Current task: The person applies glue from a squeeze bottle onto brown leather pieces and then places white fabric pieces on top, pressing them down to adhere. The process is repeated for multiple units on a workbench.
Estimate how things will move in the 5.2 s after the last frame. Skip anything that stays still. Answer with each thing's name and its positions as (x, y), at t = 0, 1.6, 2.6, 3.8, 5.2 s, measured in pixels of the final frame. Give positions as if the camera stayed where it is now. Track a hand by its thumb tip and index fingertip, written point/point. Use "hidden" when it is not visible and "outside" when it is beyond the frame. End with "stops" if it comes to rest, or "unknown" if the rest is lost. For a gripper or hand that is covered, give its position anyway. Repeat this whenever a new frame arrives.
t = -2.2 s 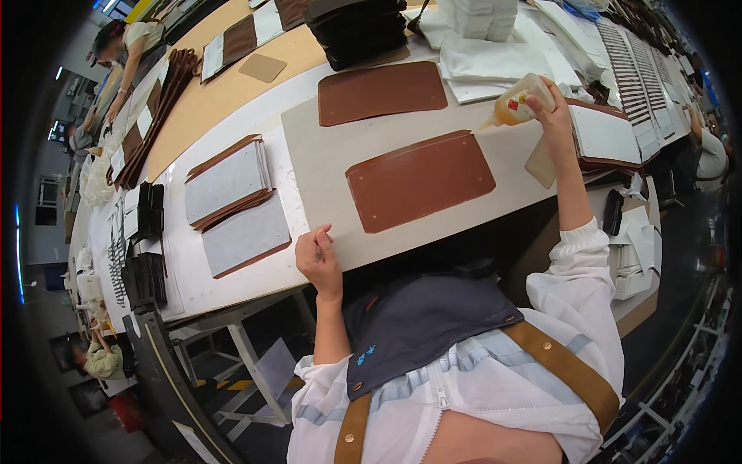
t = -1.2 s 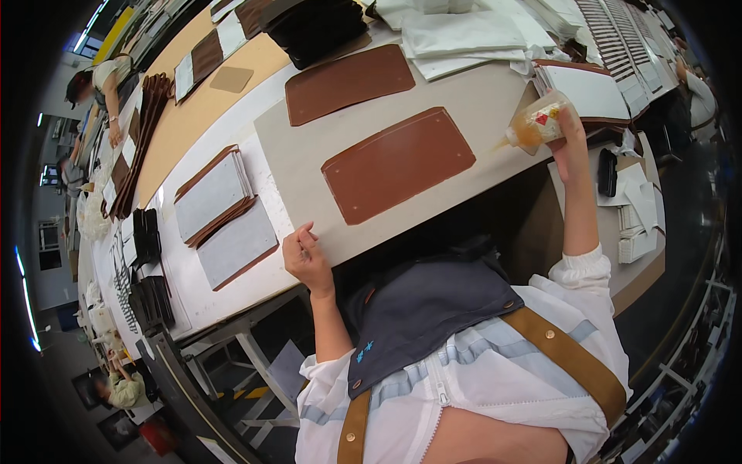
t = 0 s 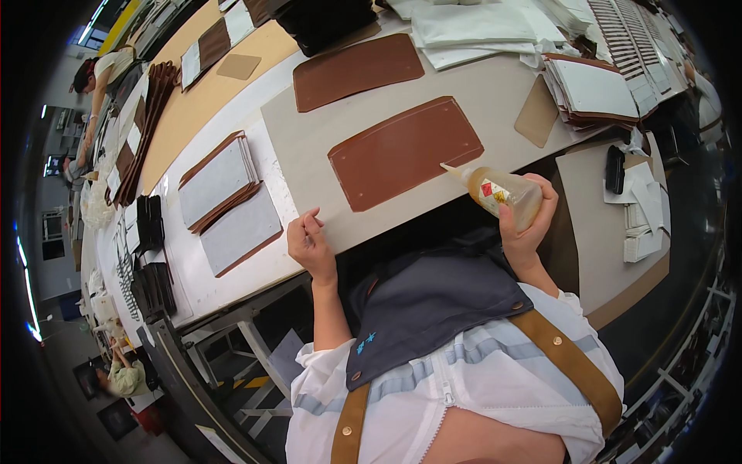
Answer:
glue squeeze bottle: (502, 194) (551, 132) stops
white fabric piece: (472, 27) (472, 27) (469, 22) (373, 133) (405, 152)
left hand: (308, 215)/(315, 211) (308, 219)/(316, 215) (303, 208)/(310, 202) (281, 111)/(292, 115) (350, 175)/(341, 163)
right hand: (497, 204)/(530, 180) (506, 68)/(512, 50) outside (462, 120)/(459, 117) (461, 104)/(459, 107)

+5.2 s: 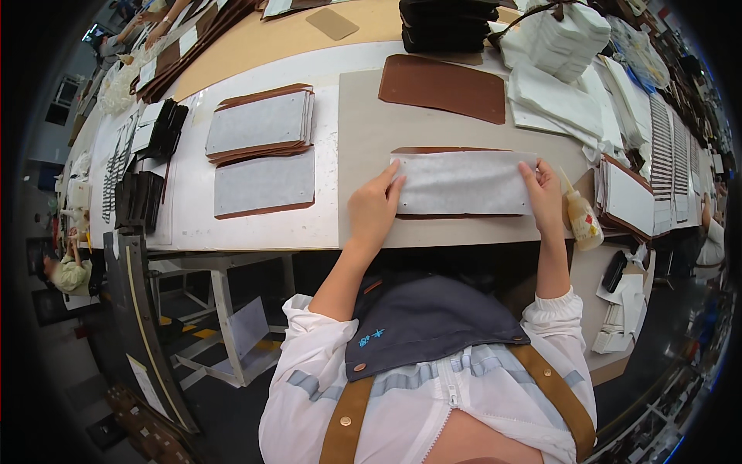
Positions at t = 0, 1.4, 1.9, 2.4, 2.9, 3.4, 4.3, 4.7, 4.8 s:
left hand: (402, 180)/(397, 165) (404, 181)/(394, 162) (401, 182)/(391, 163) (400, 181)/(390, 162) (399, 175)/(391, 157) (463, 172)/(468, 151) (465, 173)/(468, 156) stops
right hand: (522, 164)/(519, 165) (519, 168)/(523, 163) (516, 177)/(517, 168) (514, 176)/(515, 168) (520, 174)/(523, 166) (487, 167)/(490, 150) (480, 168)/(479, 157) stops

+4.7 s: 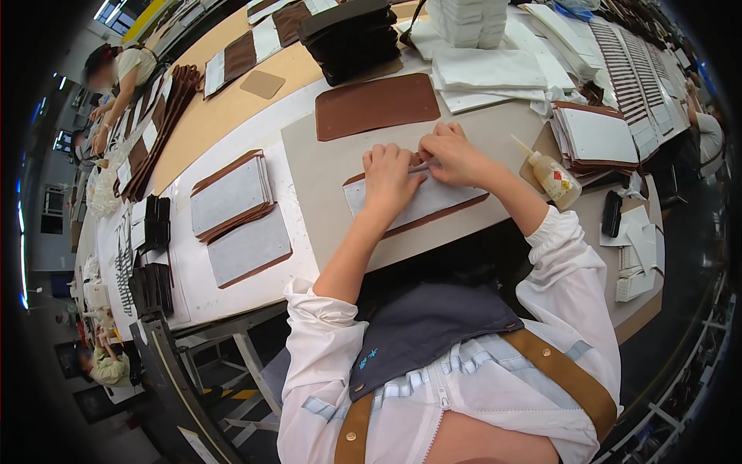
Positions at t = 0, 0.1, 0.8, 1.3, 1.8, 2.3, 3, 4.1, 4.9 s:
left hand: (420, 178)/(413, 163) (420, 178)/(412, 162) (406, 189)/(397, 164) (402, 209)/(398, 185) (398, 207)/(390, 185) (448, 193)/(448, 172) (449, 199)/(448, 174) (449, 207)/(446, 177) (474, 218)/(465, 173)
right hand: (434, 167)/(427, 160) (435, 166)/(425, 157) (459, 154)/(448, 135) (471, 161)/(461, 149) (471, 149)/(468, 144) (459, 148)/(462, 142) (461, 142)/(463, 139) (478, 167)/(472, 156) (491, 198)/(480, 176)

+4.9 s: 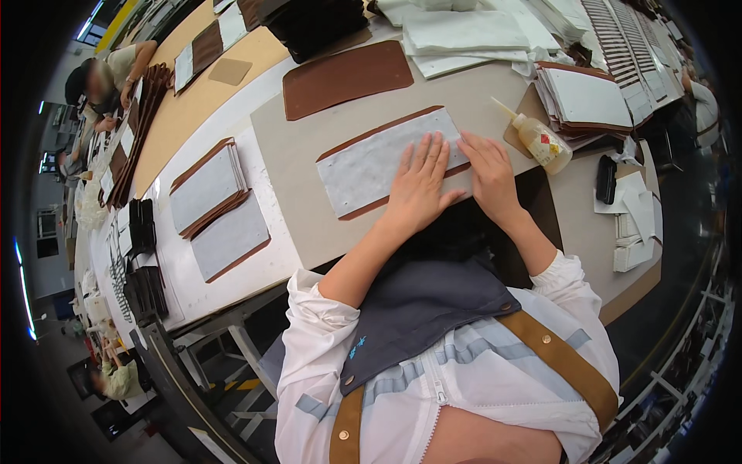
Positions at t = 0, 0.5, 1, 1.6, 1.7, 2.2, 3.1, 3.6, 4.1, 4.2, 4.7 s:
brown leather piece: (392, 161) (392, 161) (392, 161) (392, 161) (392, 161) (392, 161) (392, 161) (377, 161) (208, 183) stops
white fabric piece: (388, 161) (388, 161) (388, 161) (388, 161) (388, 161) (388, 161) (388, 161) (376, 160) (208, 183) (202, 181) (206, 186)
left hand: (458, 187)/(445, 141) (389, 172)/(380, 139) (313, 204)/(305, 168) (338, 235)/(344, 203) (339, 235)/(346, 205) (348, 203)/(342, 175) (297, 174)/(300, 165) (306, 153)/(311, 168) (157, 177)/(160, 182) (152, 180)/(152, 186) (316, 113)/(303, 91)
right hand: (475, 165)/(462, 142) (426, 164)/(428, 120) (430, 163)/(443, 111) unknown

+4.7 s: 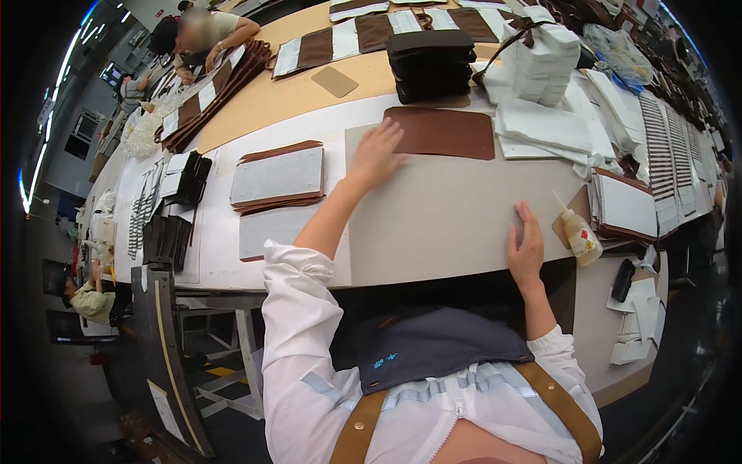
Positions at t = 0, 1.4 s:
glue squeeze bottle: (581, 237) (578, 214)
brown leather piece: (441, 132) (460, 215)
left hand: (401, 153)/(396, 130) (471, 258)/(474, 228)
right hand: (516, 229)/(524, 203) (598, 221)/(601, 207)

